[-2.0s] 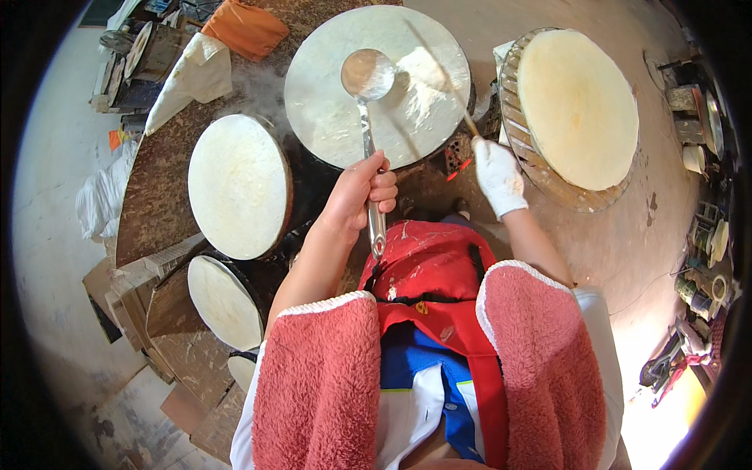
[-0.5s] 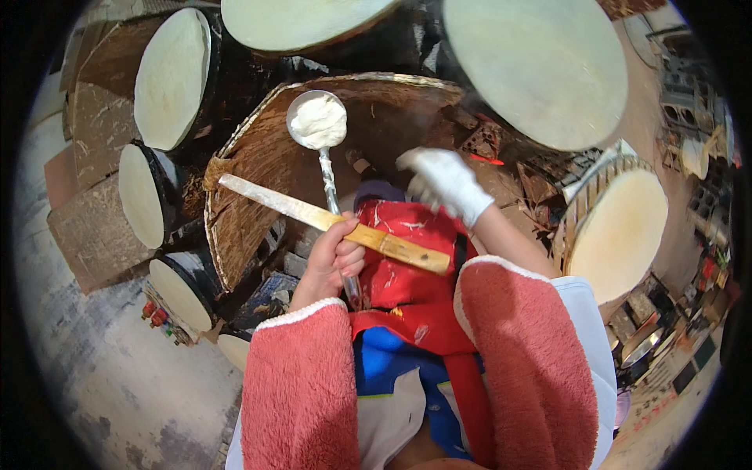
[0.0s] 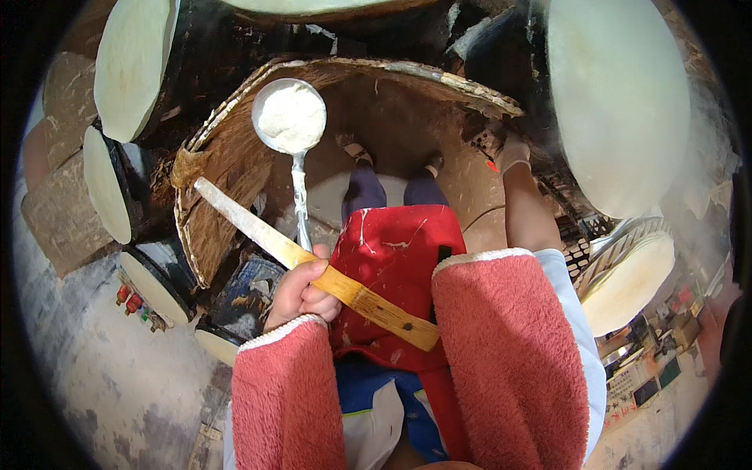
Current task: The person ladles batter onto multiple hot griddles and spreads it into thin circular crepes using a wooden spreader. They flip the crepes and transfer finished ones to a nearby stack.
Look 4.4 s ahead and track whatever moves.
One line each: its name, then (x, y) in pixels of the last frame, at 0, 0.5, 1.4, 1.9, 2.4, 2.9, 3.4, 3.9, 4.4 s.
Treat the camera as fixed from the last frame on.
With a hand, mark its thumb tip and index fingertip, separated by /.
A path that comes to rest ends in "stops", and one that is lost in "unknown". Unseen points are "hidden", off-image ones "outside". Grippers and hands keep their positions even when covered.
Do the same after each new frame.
metal ladle: (297, 164) (278, 191) (107, 264) (62, 286) (204, 296) (294, 289) (236, 322) (296, 381) (346, 349)
flat wooden spreader: (315, 269) (307, 288) (137, 309) (124, 363) (217, 356) (282, 362) (282, 360) (271, 379) (325, 364)
thin round crepe: (135, 65) (135, 65) (105, 82) hidden (654, 259) (602, 255) (612, 309) stops
left hand: (317, 263)/(324, 254) (315, 278)/(310, 287) (132, 298)/(134, 308) (126, 360)/(129, 364) (199, 335)/(209, 358) (255, 343)/(298, 356) (273, 348)/(274, 366) (312, 382)/(328, 384) (346, 345)/(354, 352)
right hand: (505, 121)/(502, 117) (509, 130)/(500, 127) (155, 84)/(151, 82) unknown

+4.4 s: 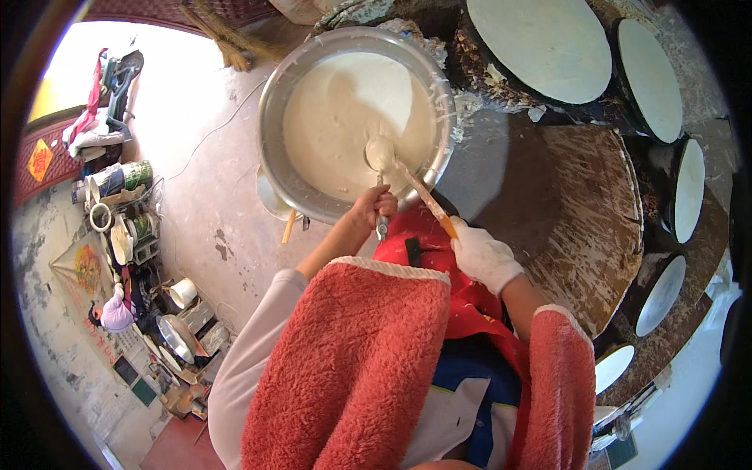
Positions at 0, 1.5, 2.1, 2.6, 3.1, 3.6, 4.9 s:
metal ladle: (381, 179) (587, 267) (669, 337) (685, 302) (721, 289) (725, 254) (717, 248)
flat wooden spreader: (430, 202) (618, 276) (624, 352) (632, 322) (641, 326) (655, 311) (668, 299)
left hand: (388, 184)/(377, 194) (558, 287)/(546, 295) (660, 336)/(662, 331) (676, 296)/(676, 291) (714, 282)/(715, 281) (714, 253)/(714, 255) (703, 260)/(700, 273)
right hand: (459, 238)/(458, 219) (557, 327)/(572, 317) (608, 345)/(604, 346) (623, 314)/(617, 312) (639, 313)/(634, 309) (644, 313)/(639, 309) (652, 322)/(650, 316)

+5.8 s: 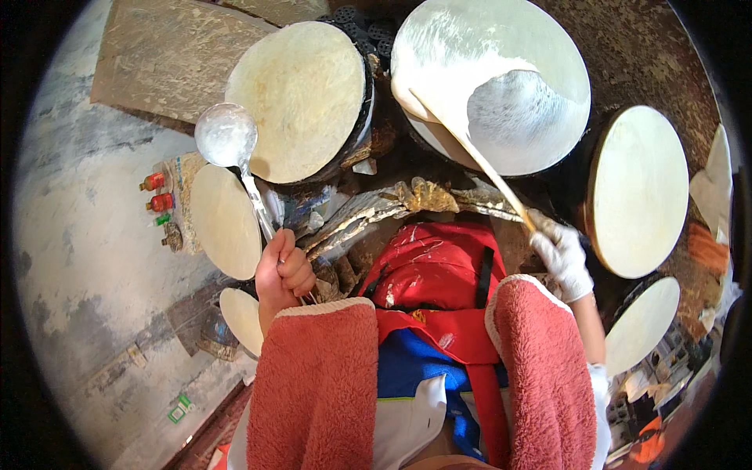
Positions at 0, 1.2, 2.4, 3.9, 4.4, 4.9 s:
metal ladle: (247, 179) (197, 211) (223, 185) hidden (458, 137) (475, 92)
flat wooden spreader: (479, 161) (439, 101) (511, 148) (572, 95) (546, 126) (531, 112)
left hand: (276, 228)/(279, 257) (219, 245)/(221, 265) (247, 235)/(246, 258) unknown
right hand: (531, 238)/(533, 216) (414, 148)/(403, 161) (496, 204)/(478, 209) (570, 159)/(556, 166) (546, 204)/(535, 199) (542, 187)/(532, 187)

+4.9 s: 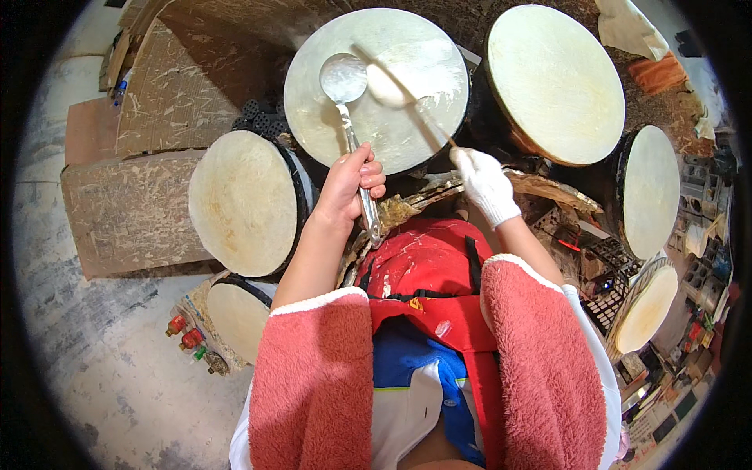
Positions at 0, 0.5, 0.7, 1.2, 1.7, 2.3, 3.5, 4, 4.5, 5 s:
metal ladle: (348, 123) (337, 142) (337, 152) (239, 351) (263, 360) (295, 322) (528, 312) (532, 327) (537, 334) (435, 378)
flat wooden spreader: (411, 101) (435, 79) (407, 129) (299, 215) (211, 270) (590, 11) (698, 310) (676, 288) (639, 257) (578, 217)
thin round crepe: (242, 203) (242, 203) (242, 203) (242, 203) (242, 203) (406, 42) (656, 287) (641, 318) (647, 335) (647, 335)
left hand: (367, 143)/(369, 157) (346, 176)/(349, 200) (348, 206)/(351, 230) (275, 375)/(290, 386) (285, 384)/(291, 395) (316, 365)/(322, 383) (496, 348)/(495, 368) (503, 361)/(500, 380) (506, 369)/(504, 388) (441, 385)/(445, 397)
right hand: (459, 151)/(456, 156) (468, 133)/(470, 151) (457, 161)/(458, 156) (338, 237)/(335, 216) (252, 253)/(251, 243) (533, 42)/(531, 53) (687, 309)/(684, 309) (622, 344)/(618, 345) (612, 351)/(605, 350) (573, 283)/(576, 269)

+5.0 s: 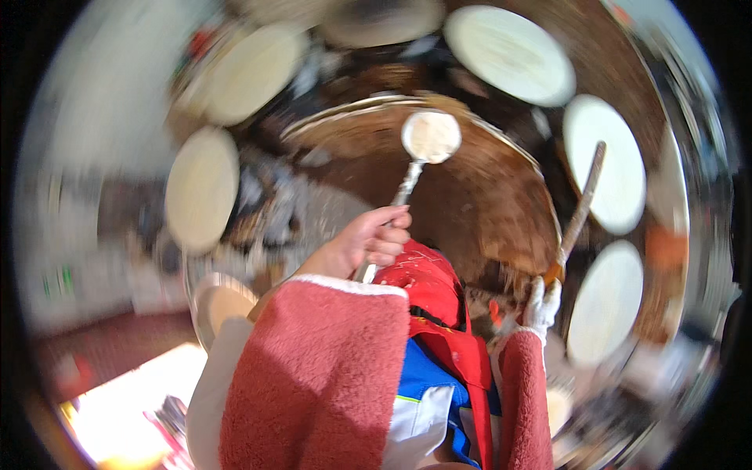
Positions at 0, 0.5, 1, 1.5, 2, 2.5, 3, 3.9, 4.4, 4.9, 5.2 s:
metal ladle: (414, 176) (245, 324) (248, 319) (137, 371) (185, 353) (267, 154) outside outside outside (232, 6) outside
flat wooden spreader: (579, 217) (241, 273) (255, 306) (155, 327) (230, 261) (426, 139) (443, 21) (431, 13) outside outside outside
left hand: (402, 200)/(390, 220) (259, 327)/(262, 339) (250, 320)/(255, 332) (152, 381)/(163, 390) (208, 368)/(214, 379) (256, 190)/(245, 209) outside outside outside/(239, 11) (240, 26)/(237, 35) (232, 15)/(230, 26)
right hand: (538, 280)/(543, 275) (271, 269)/(268, 260) (274, 304)/(282, 301) (190, 313)/(173, 309) (289, 250)/(287, 242) (426, 202)/(436, 185) (422, 69)/(432, 66) (407, 33)/(414, 42) (408, 23)/(416, 26) (416, 16)/(418, 17) (417, 6)/(419, 6)

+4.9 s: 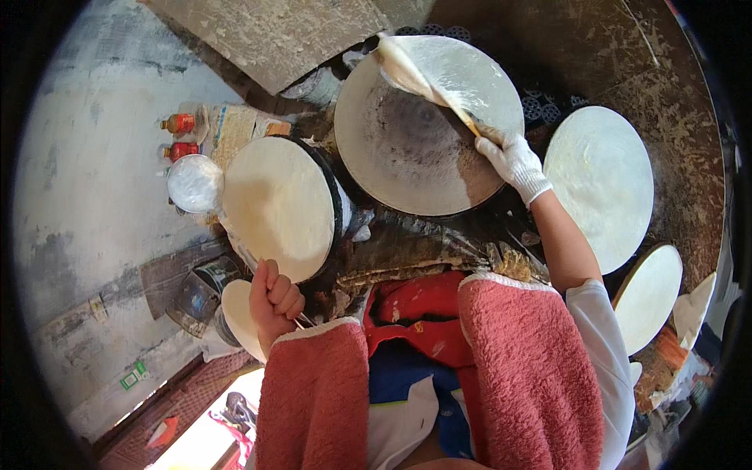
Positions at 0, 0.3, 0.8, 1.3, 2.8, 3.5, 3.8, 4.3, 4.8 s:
metal ladle: (223, 221) (196, 249) (243, 280) (244, 273) (210, 293) (243, 289) (265, 288) (283, 291) (395, 208)
flat wooden spreader: (437, 90) (433, 87) (417, 114) (422, 190) (422, 193) (432, 219) (479, 179) (500, 121) (469, 147)
left hand: (258, 259)/(268, 286) (251, 296)/(267, 323) (289, 322)/(303, 347) (281, 315)/(290, 338) (241, 325)/(244, 344) (275, 330)/(278, 351) (297, 331)/(300, 354) (320, 338)/(327, 364) (389, 235)/(381, 256)
right hand: (484, 144)/(483, 130) (486, 126)/(484, 111) (486, 134)/(478, 118) (494, 239)/(489, 222) (406, 226)/(390, 233) (452, 272)/(442, 283) (489, 247)/(474, 254) (508, 184)/(495, 195) (490, 216)/(486, 217)

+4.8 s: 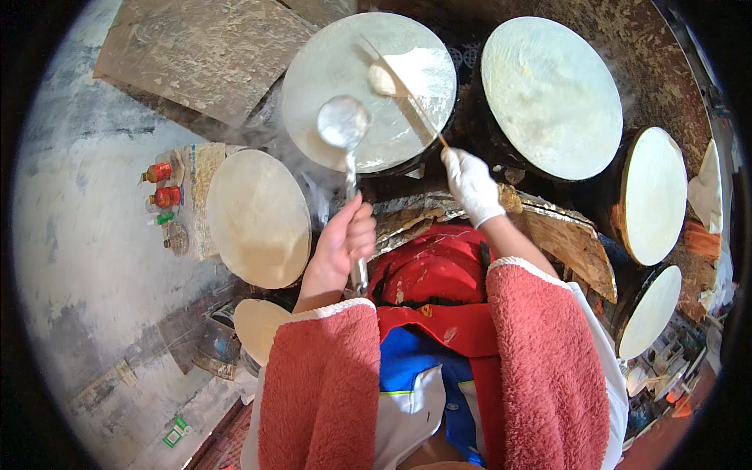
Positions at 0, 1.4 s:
metal ladle: (350, 167) (286, 260)
flat wooden spreader: (409, 96) (354, 184)
left hand: (354, 196)/(351, 216) (307, 291)/(316, 309)
right hand: (452, 151)/(453, 158) (410, 215)/(399, 194)

